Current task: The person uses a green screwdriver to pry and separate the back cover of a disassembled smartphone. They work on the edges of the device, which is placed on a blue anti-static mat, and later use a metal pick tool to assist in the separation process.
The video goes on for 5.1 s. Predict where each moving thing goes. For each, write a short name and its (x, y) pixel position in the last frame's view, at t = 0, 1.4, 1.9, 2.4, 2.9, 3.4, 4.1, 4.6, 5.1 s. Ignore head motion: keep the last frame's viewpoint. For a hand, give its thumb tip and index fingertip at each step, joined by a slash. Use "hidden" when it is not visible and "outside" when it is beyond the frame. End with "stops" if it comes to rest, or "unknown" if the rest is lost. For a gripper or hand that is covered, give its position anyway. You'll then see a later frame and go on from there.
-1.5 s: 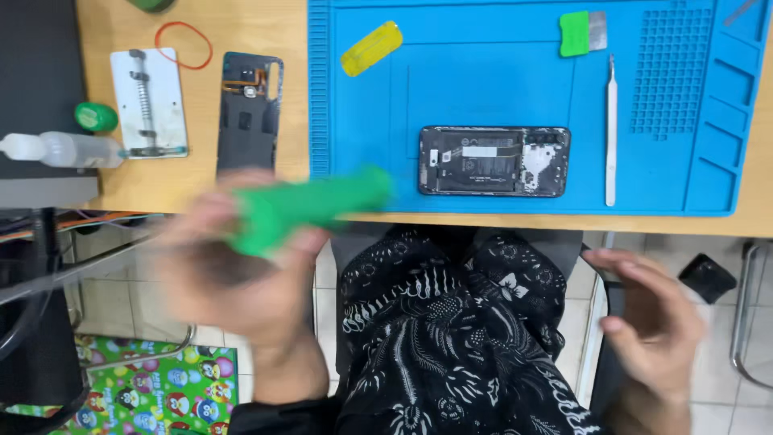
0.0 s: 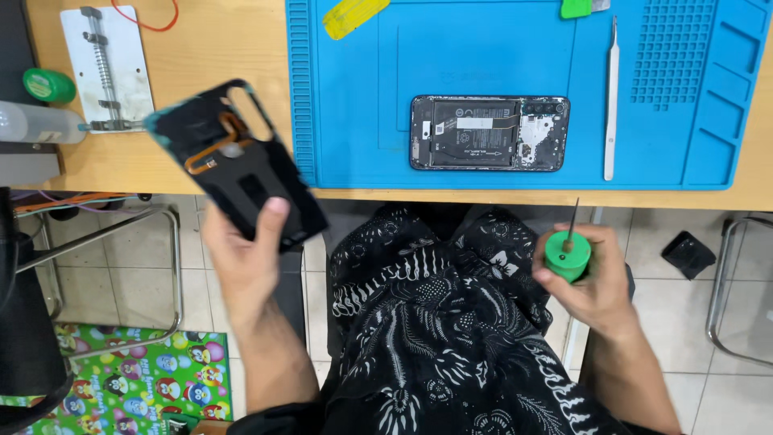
green electric tool with metal rod: (566, 256) (586, 194) (586, 196) (586, 200) (720, 130) (709, 134) (712, 135) (708, 136) (706, 135)
black phone back cover: (239, 167) (442, 161) (440, 162) (440, 162) (370, 126) (365, 117) stops
left hand: (277, 207)/(251, 182) (435, 186)/(412, 129) (435, 186)/(410, 128) (436, 187)/(411, 130) (376, 153)/(326, 101) (372, 144)/(324, 92) stops
right hand: (530, 277)/(555, 234) (555, 220)/(581, 174) (554, 221)/(576, 176) (553, 224)/(575, 180) (686, 154)/outside (674, 159)/outside (680, 161)/outside (674, 163)/outside (674, 166)/outside

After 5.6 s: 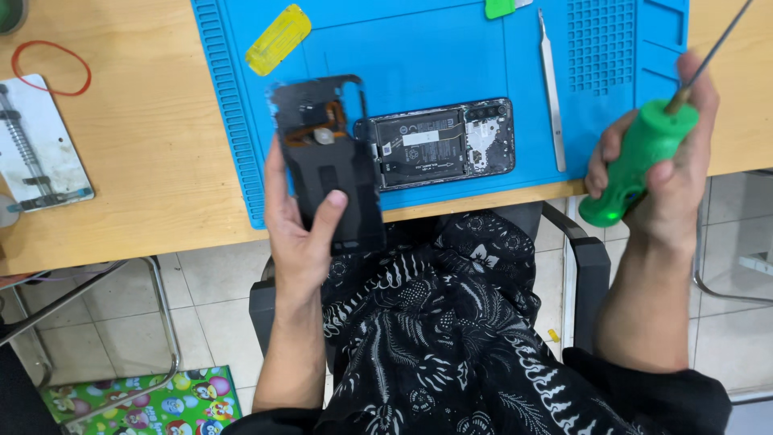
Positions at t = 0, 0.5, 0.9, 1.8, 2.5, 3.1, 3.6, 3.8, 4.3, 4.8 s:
green electric tool with metal rod: (643, 155) (560, 219) (559, 222) (554, 224) (553, 225) (551, 226) (550, 229) (547, 232) stops
black phone back cover: (327, 166) (390, 201) stops
left hand: (339, 198)/(281, 141) (381, 239)/(343, 171) (381, 236)/(344, 171) (380, 236)/(344, 172) stops
right hand: (662, 176)/(684, 66) (529, 251)/(553, 199) (531, 247)/(553, 204) (529, 248)/(549, 209) (529, 248)/(544, 208) (529, 249)/(541, 207) (528, 249)/(542, 210) (524, 252)/(537, 213) stops

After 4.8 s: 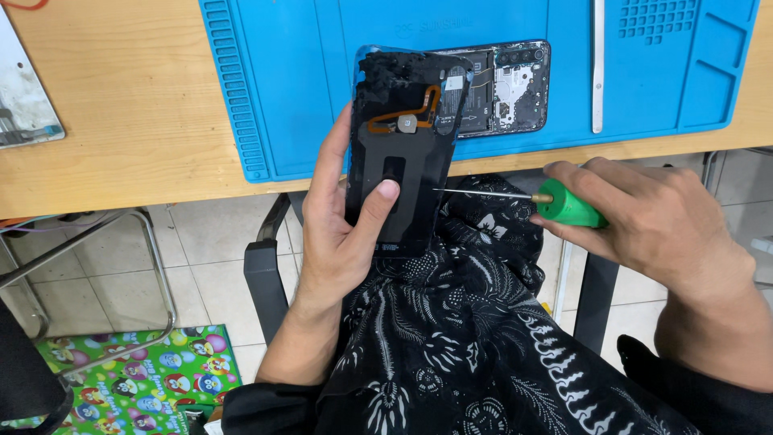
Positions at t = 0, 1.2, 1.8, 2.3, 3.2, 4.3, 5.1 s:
green electric tool with metal rod: (568, 205) (557, 212) (558, 214) (552, 223) (561, 218) (563, 220) (552, 226)
right hand: (542, 228)/(560, 182) (533, 235)/(548, 191) (535, 240)/(547, 191) (528, 247)/(541, 199) (539, 244)/(553, 195) (539, 247)/(554, 198) (529, 251)/(543, 205)

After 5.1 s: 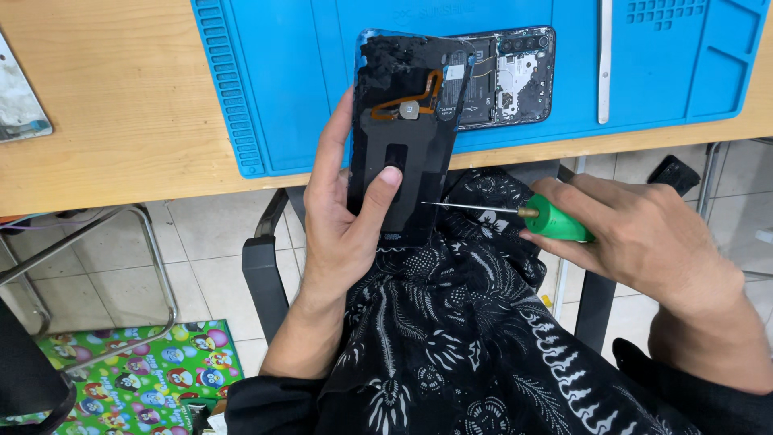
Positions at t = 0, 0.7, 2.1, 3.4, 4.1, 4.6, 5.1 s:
black phone back cover: (405, 137) (402, 131) (387, 121) (393, 114) stops
left hand: (391, 173)/(352, 101) (388, 169)/(346, 97) (378, 156)/(329, 85) (383, 148)/(333, 75) stops

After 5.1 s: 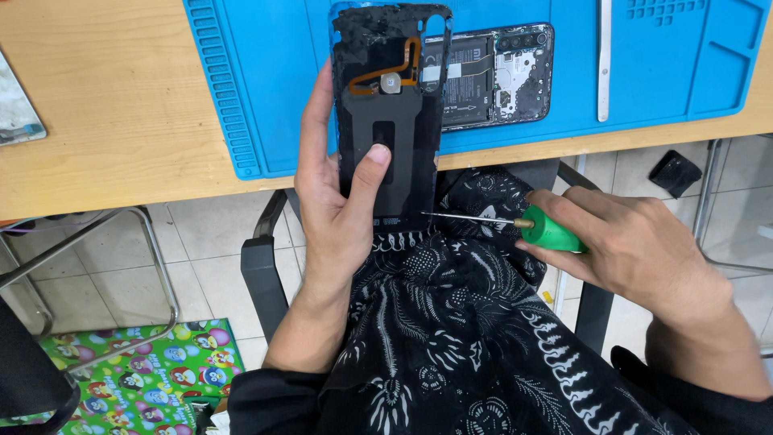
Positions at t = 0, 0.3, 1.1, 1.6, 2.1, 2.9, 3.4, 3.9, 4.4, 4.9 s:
green electric tool with metal rod: (550, 230) (546, 233) (542, 234) (539, 231) (553, 224) (564, 213) stops
black phone back cover: (389, 115) (385, 112) (381, 106) (379, 103) (387, 109) (404, 120) stops
left hand: (380, 151)/(329, 76) (376, 148)/(325, 76) (373, 140)/(317, 73) (372, 139)/(317, 73) (379, 143)/(332, 74) (391, 155)/(350, 84) stops
right hand: (527, 257)/(540, 210) (524, 258)/(538, 213) (517, 259)/(531, 214) (515, 256)/(529, 212) (530, 250)/(549, 203) (537, 243)/(553, 188) (539, 242)/(555, 186) (540, 243)/(557, 190) stops

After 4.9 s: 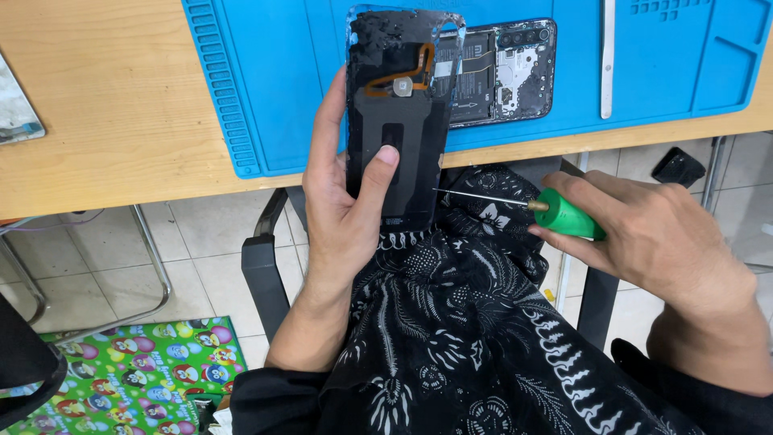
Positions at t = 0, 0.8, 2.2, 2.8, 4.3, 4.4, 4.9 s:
green electric tool with metal rod: (566, 214) (595, 209) (620, 172) (601, 187) (606, 186) stops
black phone back cover: (399, 117) (405, 135) (438, 160) (436, 153) (439, 158) stops
left hand: (389, 153)/(345, 81) (389, 164)/(347, 78) (417, 197)/(389, 119) (419, 187)/(388, 112) (420, 191)/(398, 118) stops
right hand: (540, 245)/(558, 192) (553, 249)/(581, 178) (577, 206)/(603, 148) (565, 223)/(585, 163) (569, 220)/(598, 160) stops

